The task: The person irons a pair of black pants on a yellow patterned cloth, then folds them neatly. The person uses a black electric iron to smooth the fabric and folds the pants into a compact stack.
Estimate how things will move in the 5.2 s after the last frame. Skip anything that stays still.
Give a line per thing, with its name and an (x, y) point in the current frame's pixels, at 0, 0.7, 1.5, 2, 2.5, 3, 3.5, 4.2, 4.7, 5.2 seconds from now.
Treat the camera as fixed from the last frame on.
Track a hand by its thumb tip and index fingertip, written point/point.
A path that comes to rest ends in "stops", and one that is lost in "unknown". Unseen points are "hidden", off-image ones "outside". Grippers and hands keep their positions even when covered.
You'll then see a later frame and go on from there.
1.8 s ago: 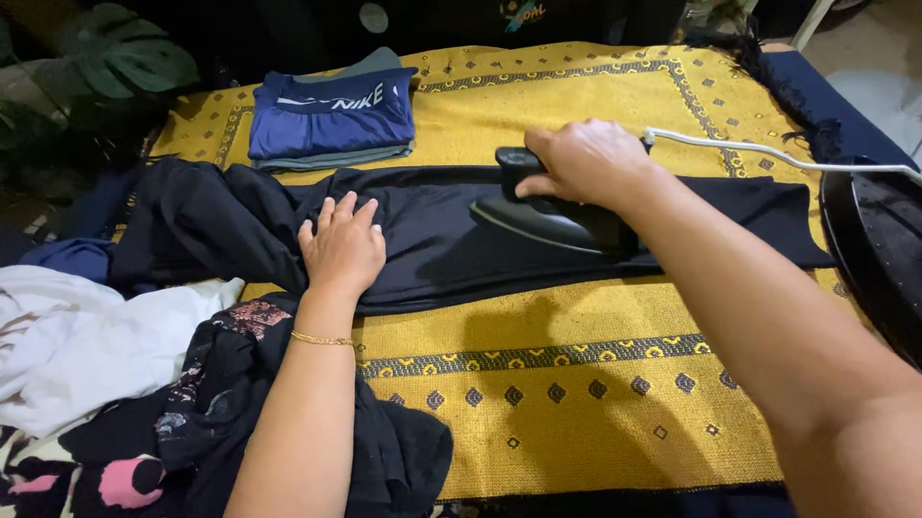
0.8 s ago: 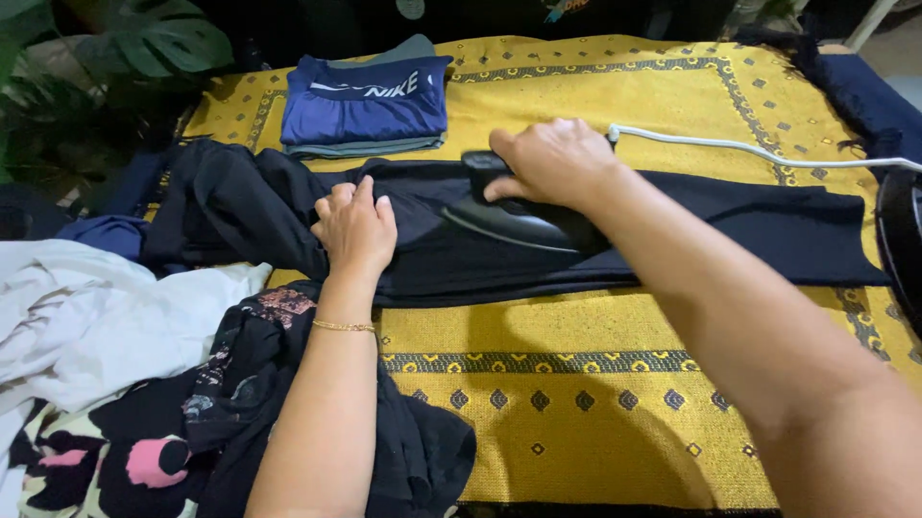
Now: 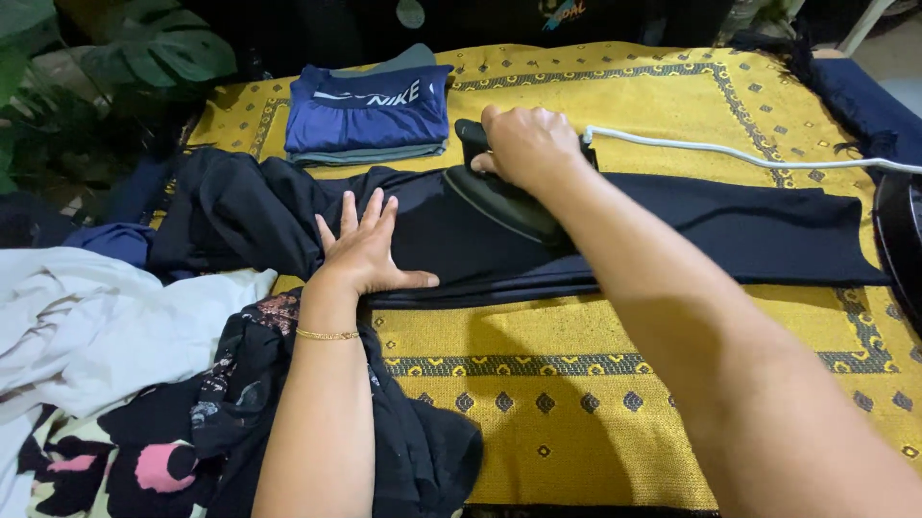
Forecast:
black electric iron: (519, 190) (511, 209) (585, 260) (574, 266) (559, 277) (665, 243) (735, 223) (873, 208) outside outside
left hand: (435, 284)/(394, 201) (443, 256)/(393, 202) (417, 232)/(425, 210) (430, 230)/(442, 224) (432, 236)/(435, 217) (451, 264)/(441, 210) (546, 293)/(551, 239) stops
right hand: (470, 163)/(500, 129) (465, 195)/(484, 155) (557, 247)/(580, 205) (547, 265)/(562, 219) (518, 272)/(531, 219) (631, 223)/(667, 185) (693, 185)/(750, 162) (831, 152)/(920, 127) outside outside

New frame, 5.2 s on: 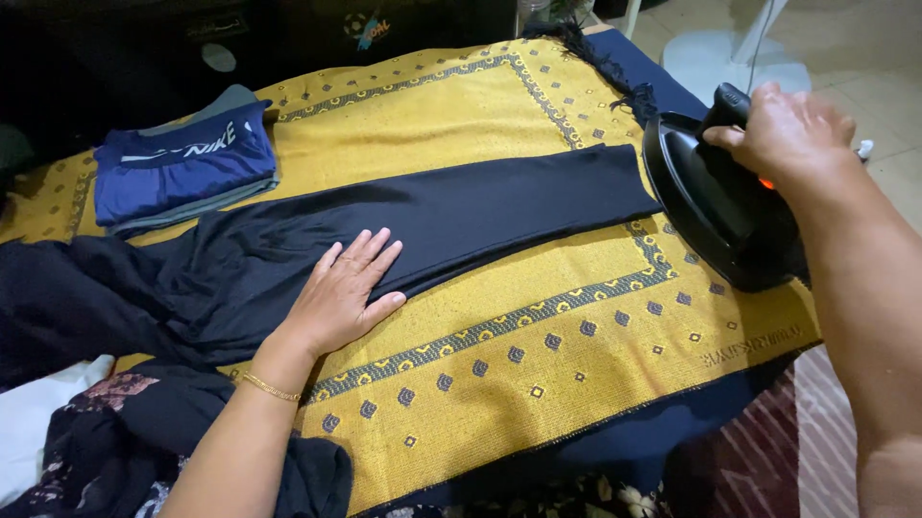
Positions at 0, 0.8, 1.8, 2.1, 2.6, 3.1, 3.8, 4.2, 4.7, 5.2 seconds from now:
black electric iron: (749, 184) (718, 183) stops
black pants: (310, 259) (310, 259) (305, 257) (301, 259) (241, 275) (228, 282) (287, 255) (401, 226) (423, 218) (405, 222)
left hand: (400, 299)/(400, 245) (403, 298)/(400, 245) (393, 281)/(381, 286) (399, 290)/(398, 263) (257, 227)/(313, 232) (333, 268)/(284, 205) (310, 239)/(302, 205) (213, 264)/(193, 199) (204, 273)/(192, 265) (102, 277)/(58, 264)
right hand: (708, 131)/(764, 115) (624, 172)/(645, 152) (600, 183)/(607, 149) (605, 165)/(607, 132) (395, 213)/(405, 173) (479, 195)/(495, 182) (494, 201)/(517, 169) (606, 180)/(623, 144) (487, 259)/(482, 227) (495, 252)/(485, 241)

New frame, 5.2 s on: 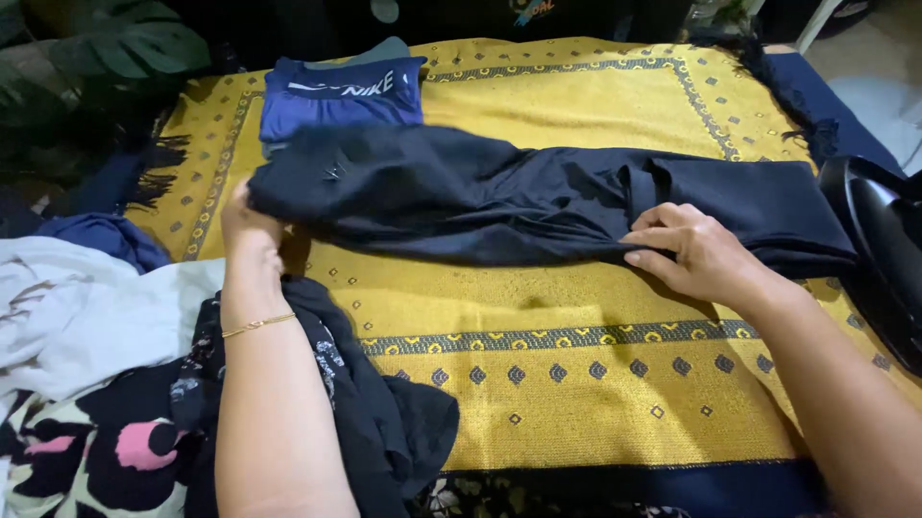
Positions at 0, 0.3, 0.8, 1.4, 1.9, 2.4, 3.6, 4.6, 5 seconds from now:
black pants: (533, 204) (540, 215) (526, 208) (555, 214) (541, 214) (540, 227) (529, 230) (512, 226) (513, 231)
left hand: (266, 184)/(237, 164) (266, 177)/(284, 192) (229, 169)/(220, 176) (304, 182)/(284, 151) (477, 271)/(479, 257) (458, 301)/(455, 288) (454, 178)/(453, 159) (443, 194)/(433, 166) (454, 213)/(452, 177)
right hand: (631, 259)/(621, 245) (625, 290)/(621, 259) (643, 252)/(657, 258) (600, 249)/(604, 240) (627, 278)/(634, 262) (629, 306)/(646, 299) (679, 174)/(683, 174) (684, 211)/(696, 187) (614, 238)/(640, 227)

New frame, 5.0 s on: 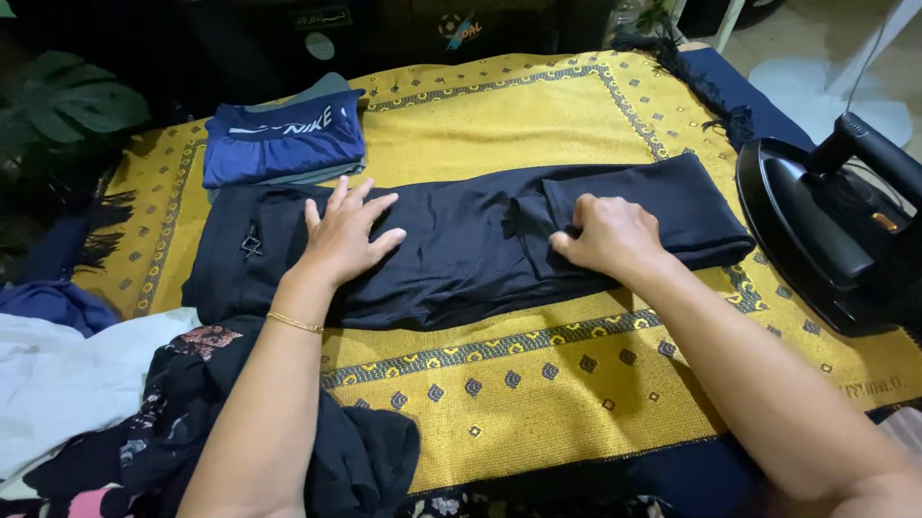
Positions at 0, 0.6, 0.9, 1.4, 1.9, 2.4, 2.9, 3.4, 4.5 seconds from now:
black pants: (464, 245) (463, 242) (464, 239) (459, 243) (449, 242) (431, 242) (424, 245) (423, 248) (446, 256)
left hand: (400, 235)/(395, 200) (386, 231)/(379, 201) (405, 213)/(398, 195) (267, 230)/(222, 202) (254, 229)/(209, 232) (251, 231)/(202, 232) (335, 248)/(337, 218) (263, 214)/(219, 191) (326, 246)/(314, 198)
right hand: (556, 239)/(581, 226) (566, 189)/(566, 214) (665, 189)/(672, 191) (523, 235)/(547, 222) (462, 177)/(472, 184) (337, 220)/(343, 224) (514, 186)/(528, 166) (577, 203)/(593, 171) (576, 203)/(573, 180)

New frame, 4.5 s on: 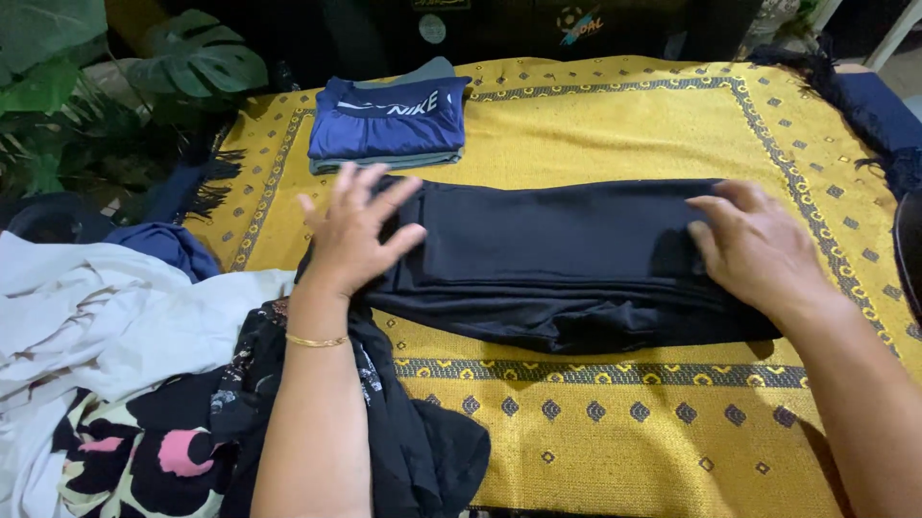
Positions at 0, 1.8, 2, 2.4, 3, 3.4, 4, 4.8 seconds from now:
black electric iron: hidden hidden hidden outside outside outside (777, 265) (638, 249)
black pants: (540, 262) (520, 270) stops
left hand: (423, 232)/(418, 183) (420, 226)/(412, 208) (427, 230)/(420, 213) (430, 227)/(428, 211) (432, 231)/(430, 215) (431, 231)/(429, 215) (449, 253)/(444, 209) (449, 265)/(444, 214)

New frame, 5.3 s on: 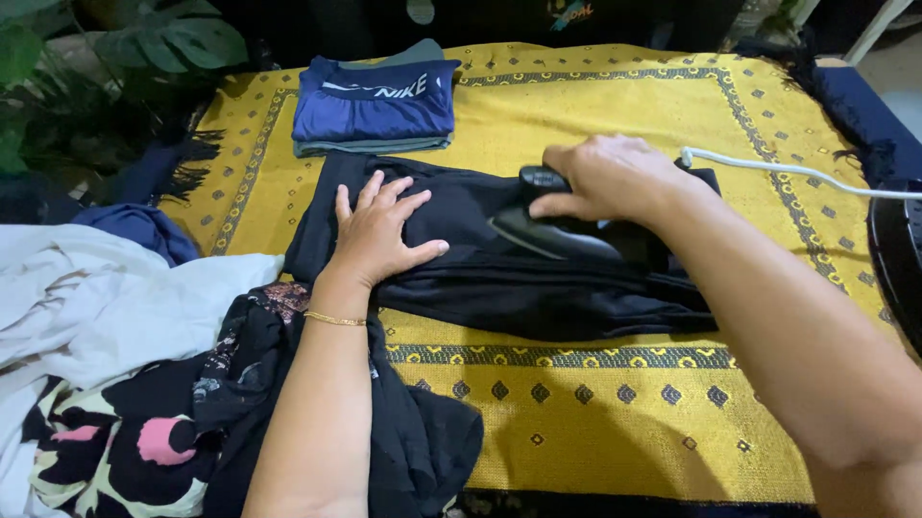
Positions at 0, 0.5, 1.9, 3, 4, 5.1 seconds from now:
black electric iron: (579, 223) (538, 213) (502, 235) (586, 214) (660, 207) (708, 219)
left hand: (440, 249)/(429, 196) (431, 251)/(411, 193) (421, 261)/(357, 167) (412, 265)/(415, 206) (480, 252)/(463, 195) (481, 251)/(464, 196)
right hand: (532, 211)/(561, 179) (493, 199)/(523, 167) (457, 224)/(475, 175) (542, 173)/(579, 150) (623, 153)/(666, 138) (669, 162)/(730, 154)

